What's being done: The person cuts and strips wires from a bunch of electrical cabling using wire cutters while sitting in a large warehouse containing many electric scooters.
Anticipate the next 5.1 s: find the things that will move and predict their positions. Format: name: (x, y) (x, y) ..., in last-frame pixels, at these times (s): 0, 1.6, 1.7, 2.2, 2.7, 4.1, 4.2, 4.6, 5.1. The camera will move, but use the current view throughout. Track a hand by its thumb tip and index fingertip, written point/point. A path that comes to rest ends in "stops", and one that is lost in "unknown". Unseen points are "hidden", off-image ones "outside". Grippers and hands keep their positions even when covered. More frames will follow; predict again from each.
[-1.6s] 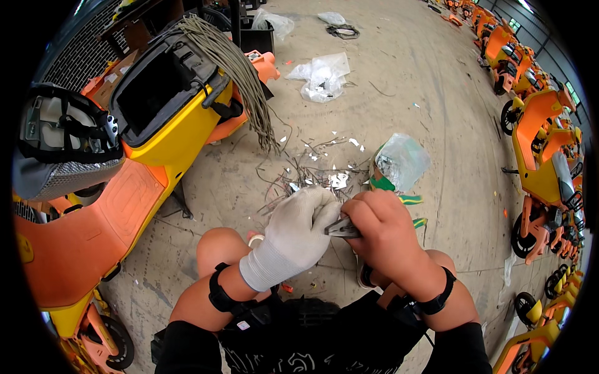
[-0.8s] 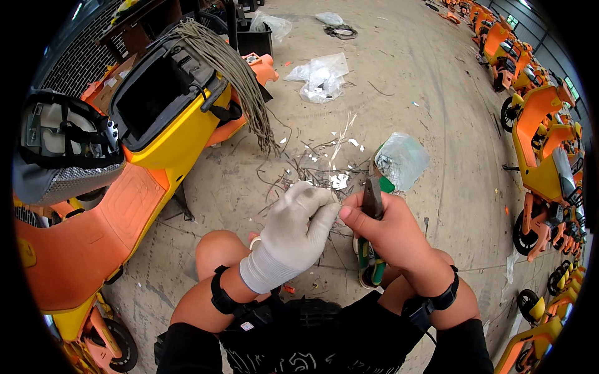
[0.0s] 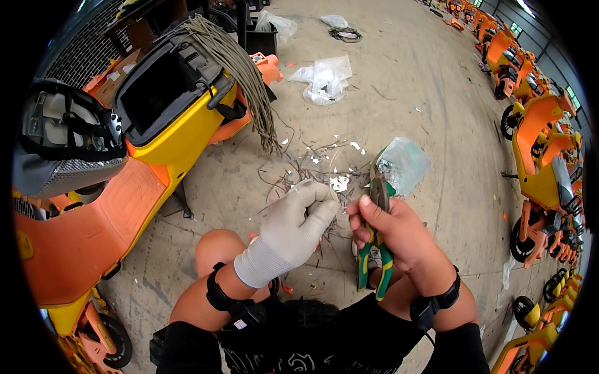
green and yellow pliers: (377, 229) (354, 235) (357, 239) (371, 224) (361, 233) (357, 225) (377, 205) (368, 239) (352, 234)
thin pale stripped wire strands: (340, 202) (337, 217) (335, 219) (340, 204) (337, 213) (335, 207) (331, 192) (341, 202) (336, 211)
left hand: (330, 203)/(330, 204) (334, 216)/(335, 225) (332, 216)/(335, 227) (332, 210)/(332, 206) (334, 216)/(332, 222) (330, 207)/(331, 210) (326, 203)/(328, 204) (329, 210)/(333, 204) (333, 214)/(330, 222)
right hand: (362, 196)/(348, 215) (357, 237)/(344, 220) (361, 235)/(345, 222) (348, 208)/(342, 210) (357, 233)/(348, 218) (350, 225)/(348, 208) (351, 209)/(350, 203) (351, 204)/(340, 221) (347, 234)/(346, 218)

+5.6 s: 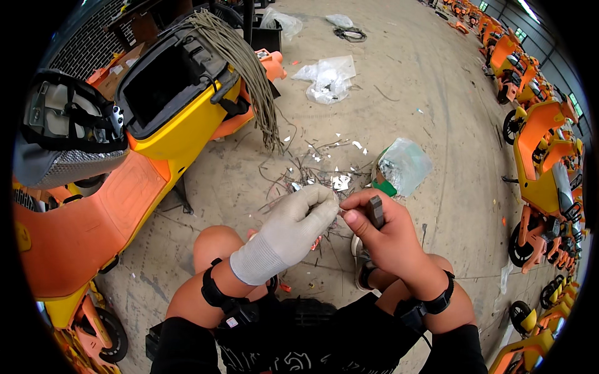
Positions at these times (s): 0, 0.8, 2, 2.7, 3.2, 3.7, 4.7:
green and yellow pliers: (376, 213) (377, 207) (351, 234) (363, 226) (383, 213) (376, 222) (374, 233)
thin pale stripped wire strands: (338, 205) (335, 193) (336, 208) (323, 196) (337, 208) (325, 201) (338, 209)
left hand: (332, 203)/(333, 213) (331, 199)/(331, 204) (332, 206)/(334, 217) (329, 212)/(336, 209) (329, 211)/(336, 218) (335, 220)/(335, 211) (334, 211)/(332, 204)
right hand: (345, 216)/(344, 205) (352, 200)/(348, 209) (352, 234)/(345, 212) (343, 220)/(345, 211) (350, 216)/(352, 208) (345, 226)/(345, 219) (347, 232)/(340, 215)

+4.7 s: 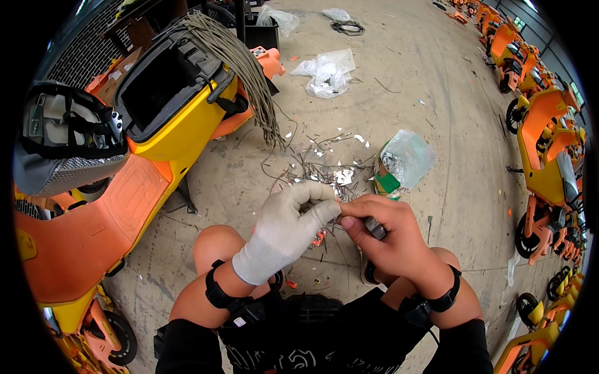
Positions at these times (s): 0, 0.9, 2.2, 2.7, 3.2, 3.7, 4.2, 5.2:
green and yellow pliers: (375, 227) (362, 233) (363, 242) (365, 247) (364, 245) (372, 208) (359, 204) (404, 209)
thin pale stripped wire strands: (338, 203) (327, 189) (334, 189) (339, 174) (333, 212) (285, 117) (198, 170) hidden
left hand: (334, 206)/(332, 199) (325, 200)/(328, 196) (331, 210)/(331, 210) (335, 225)/(330, 219) (331, 210)/(330, 210) (256, 144)/(251, 138) (182, 212)/(180, 208) (187, 291)/(188, 291)
right hand: (348, 227)/(339, 210) (339, 197)/(330, 211) (339, 213)/(344, 231) (343, 219)/(335, 237) (333, 221)/(331, 236) (356, 155)/(352, 170) (350, 145)/(347, 157) (399, 158)/(399, 169)

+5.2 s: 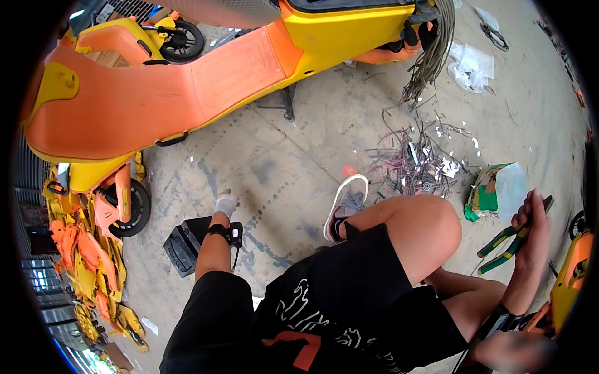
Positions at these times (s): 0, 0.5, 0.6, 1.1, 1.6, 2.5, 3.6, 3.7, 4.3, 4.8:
green and yellow pliers: (516, 236) (516, 253) (515, 253) (520, 245) (536, 254) (543, 256) (479, 235) (480, 234) (491, 224) (502, 237)
thin dark insulated wire: hidden hidden hidden hidden hidden hidden (479, 153) (479, 154) (479, 159) (488, 200)
left hand: (235, 192)/(236, 193) (257, 195)/(252, 193) (256, 195)/(252, 194) (257, 138)/(264, 131) (408, 220)/(410, 218) (408, 219)/(410, 217) (482, 116)/(489, 114) (482, 115)/(489, 114) (467, 140)/(478, 91) (491, 214)/(502, 183)
right hand: (536, 191)/(530, 200) (536, 210)/(529, 217) (536, 212)/(529, 219) (552, 202)/(538, 203) (561, 226)/(552, 226) (561, 234)/(550, 234) (477, 190)/(461, 193) (473, 191)/(458, 195) (483, 187)/(473, 189) (493, 204)/(485, 208)

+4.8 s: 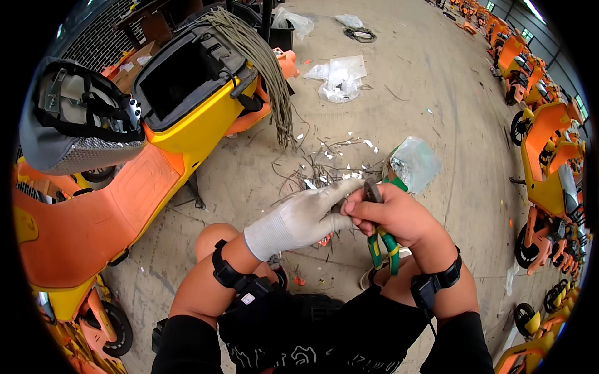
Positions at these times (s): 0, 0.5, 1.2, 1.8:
green and yellow pliers: (379, 227) (387, 190) (366, 168) (347, 190)
thin dark insulated wire: (344, 208) (351, 190) (320, 172) (319, 166)
left hand: (352, 218)/(356, 184) (343, 185)/(358, 199) (314, 167)/(325, 175) (308, 159)/(315, 169)
right hand: (349, 209)/(346, 215) (403, 141)/(390, 151) (360, 201)/(347, 162) (349, 225)/(334, 194)

